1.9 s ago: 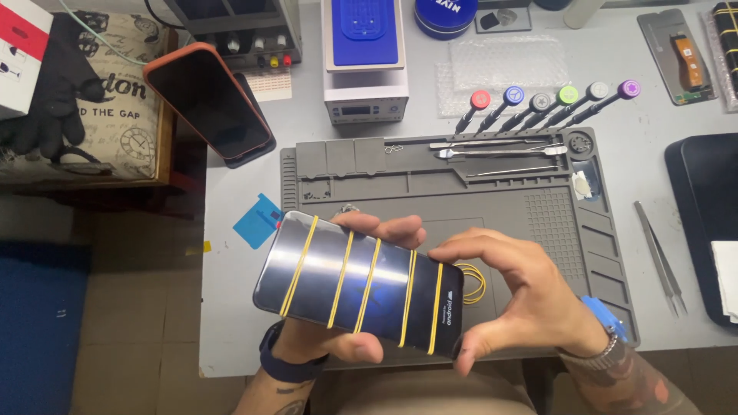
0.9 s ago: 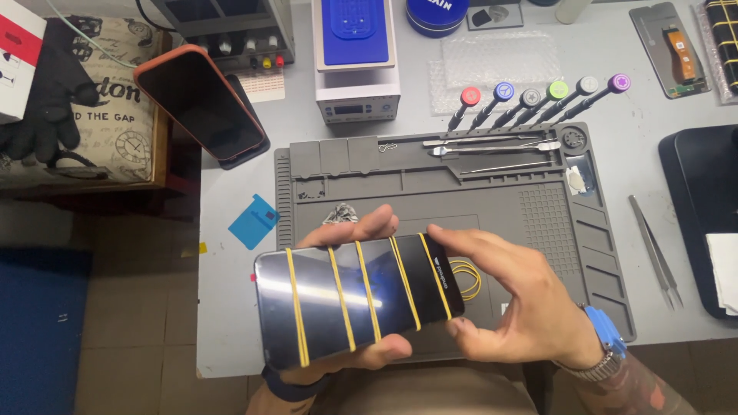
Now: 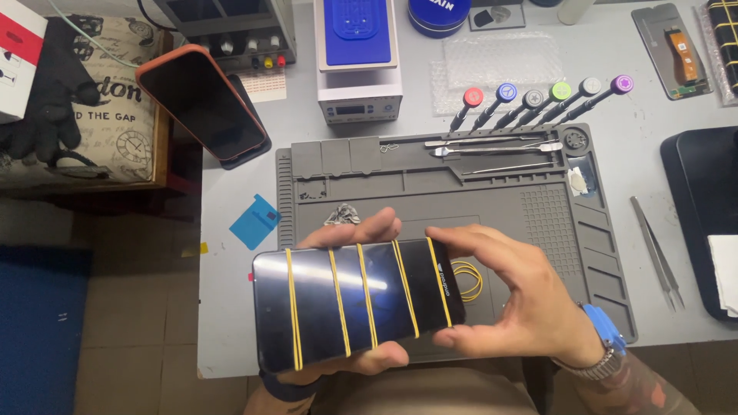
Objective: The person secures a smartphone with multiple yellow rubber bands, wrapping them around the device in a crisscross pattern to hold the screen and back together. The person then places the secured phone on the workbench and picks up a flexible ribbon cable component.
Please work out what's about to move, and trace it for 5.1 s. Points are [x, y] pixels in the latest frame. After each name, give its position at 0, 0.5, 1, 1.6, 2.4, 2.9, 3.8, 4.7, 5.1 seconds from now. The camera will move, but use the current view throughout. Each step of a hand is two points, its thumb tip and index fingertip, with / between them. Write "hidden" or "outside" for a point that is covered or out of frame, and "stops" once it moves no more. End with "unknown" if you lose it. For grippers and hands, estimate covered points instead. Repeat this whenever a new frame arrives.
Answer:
black smartphone wrapped in yellow bands: [357, 300] [361, 304] [382, 284] [380, 307] [381, 306] [416, 258] [404, 263] [430, 269] [431, 273]
left hand: [391, 355]/[351, 238] [384, 360]/[353, 225] [352, 371]/[319, 221] [228, 305]/[338, 284] [221, 325]/[313, 288] [393, 271]/[338, 204] [375, 277]/[345, 239] [260, 349]/[290, 213] [358, 265]/[344, 226]
right hand: [438, 343]/[432, 230] [431, 360]/[424, 227] [425, 336]/[443, 227] [435, 318]/[450, 265] [434, 326]/[446, 260] [476, 307]/[416, 267] [434, 332]/[436, 264] [495, 301]/[410, 281] [510, 295]/[420, 286]

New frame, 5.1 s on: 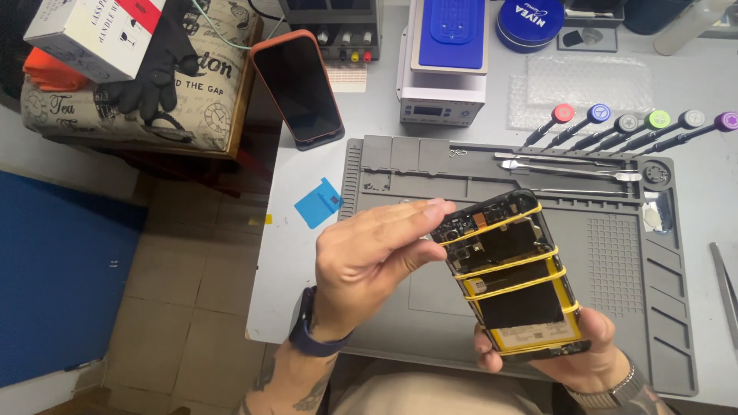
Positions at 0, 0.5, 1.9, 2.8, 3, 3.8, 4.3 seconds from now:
black smartphone wrapped in yellow bands: [510, 274] [511, 273] [472, 218] [451, 215] [456, 214] [480, 226] [498, 261]
yellow rubber band: hidden hidden hidden [530, 284] [541, 278] [515, 257] [527, 260]
left hand: [443, 253]/[438, 213] [439, 247]/[440, 217] [461, 236]/[466, 231] [459, 220]/[456, 195] [469, 226]/[459, 195] [492, 248]/[487, 209] [502, 285]/[507, 247]
right hand: [588, 311]/[483, 289] [589, 310]/[484, 292] [474, 294]/[558, 248] [543, 285]/[542, 283] [555, 275]/[542, 262] [501, 276]/[502, 215] [513, 271]/[523, 194]

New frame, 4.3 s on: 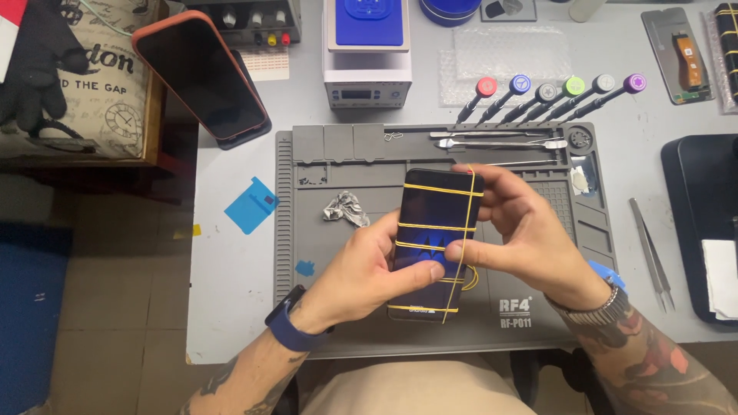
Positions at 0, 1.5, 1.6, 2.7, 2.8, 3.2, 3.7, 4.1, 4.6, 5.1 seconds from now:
black smartphone wrapped in yellow bands: [436, 244] [384, 196] [387, 194] [438, 246] [438, 244] [394, 192] [454, 276] [397, 231] [391, 219] [389, 213]
yellow rubber band: [464, 240] [409, 190] [412, 188] [463, 247] [464, 245] [423, 182] [431, 270] [373, 234] [368, 224] [367, 220]
yellow rubber band: hidden [491, 250] [482, 245] [448, 238] [445, 243] [405, 189] [444, 282] [392, 232] [386, 220] [384, 213]
yellow rubber band: hidden [475, 253] [475, 253] [475, 253] [475, 253] [474, 250] [474, 248] [473, 246] [470, 248] [477, 274]
left hand: [440, 269]/[444, 229] [393, 213]/[387, 175] [396, 211]/[388, 175] [436, 269]/[443, 231] [436, 267]/[443, 228] [409, 222]/[399, 188] [386, 260]/[436, 268] [413, 240]/[409, 224] [400, 223]/[400, 204] [398, 217]/[396, 196]
right hand: [451, 253]/[454, 173] [483, 245]/[495, 236] [468, 249]/[481, 240] [438, 233]/[443, 163] [436, 235]/[440, 172] [436, 260]/[425, 239] [505, 205]/[496, 221] [478, 264]/[479, 251] [497, 247]/[487, 237] [473, 264]/[472, 262]

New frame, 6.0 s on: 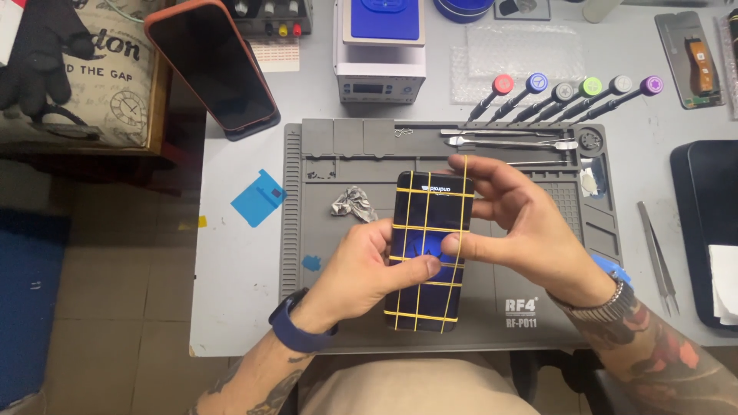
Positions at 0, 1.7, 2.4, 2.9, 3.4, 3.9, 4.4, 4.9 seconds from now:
black smartphone wrapped in yellow bands: [429, 251] [361, 210] [375, 210] [389, 203] [409, 235] [421, 258] [431, 265] [449, 305]
yellow rubber band: [404, 250] [340, 213] [352, 214] [366, 209] [385, 236] [395, 255] hidden hidden
yellow rubber band: [422, 250] [355, 211] [370, 210] [383, 203] [404, 233] [415, 257] hidden hidden
yellow rubber band: [459, 244] [382, 206] [397, 205] [410, 197] [434, 233] [433, 260] hidden hidden
yellow rubber band: hidden hidden [488, 281] [432, 237] [432, 229] [445, 260] hidden hidden
left hand: [435, 264]/[437, 244] [372, 218]/[370, 198] [385, 214]/[381, 192] [399, 207]/[393, 188] [419, 243]/[414, 223] [429, 273]/[423, 253] [437, 279]/[434, 257] [443, 287]/[439, 253]

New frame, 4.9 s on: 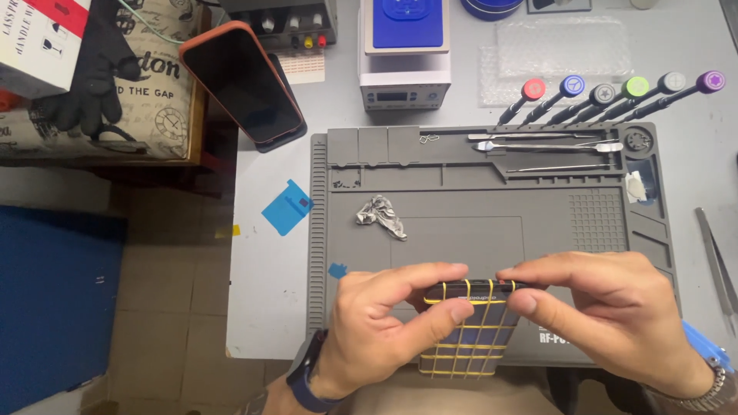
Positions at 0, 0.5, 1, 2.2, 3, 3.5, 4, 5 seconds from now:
black smartphone wrapped in yellow bands: [470, 325] [468, 323] [458, 292] [487, 284] [469, 254] [442, 231] [430, 232] [404, 242]
left hand: [464, 308]/[459, 272] [461, 304]/[459, 274] [451, 299]/[438, 250] [443, 316]/[440, 255] [466, 268]/[458, 236] [448, 245]/[431, 209] [444, 247]/[435, 215] [400, 247]/[390, 221]
right hand: [516, 302]/[508, 280] [516, 297]/[508, 275] [486, 300]/[482, 284] [546, 298]/[546, 279] [525, 212]/[512, 195] [494, 253]/[488, 228] [439, 286]/[473, 227] [654, 37]/outside

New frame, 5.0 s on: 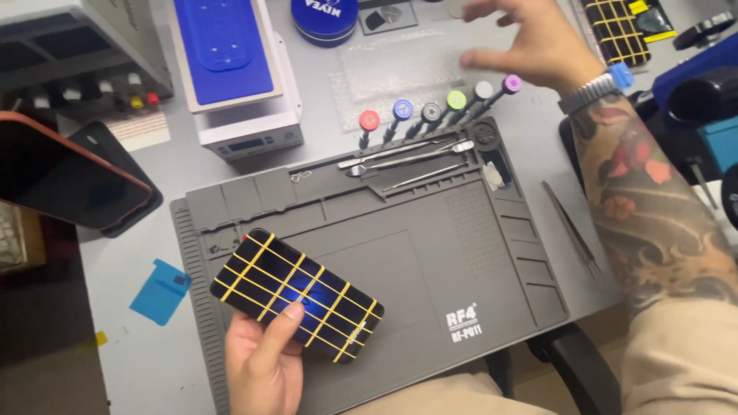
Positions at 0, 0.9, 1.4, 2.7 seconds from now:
black smartphone wrapped in yellow bands: [297, 295] [281, 297] [289, 301] [644, 11]
clear bubble wrap sheet: [406, 63] [493, 32] [500, 52] [521, 59]
left hand: [292, 305]/[279, 276] [278, 300]/[254, 269] [292, 311]/[267, 278] [284, 355]/[270, 312]
right hand: [466, 49]/[468, 15] [477, 81]/[500, 43] [485, 79]/[509, 56] [610, 24]/outside

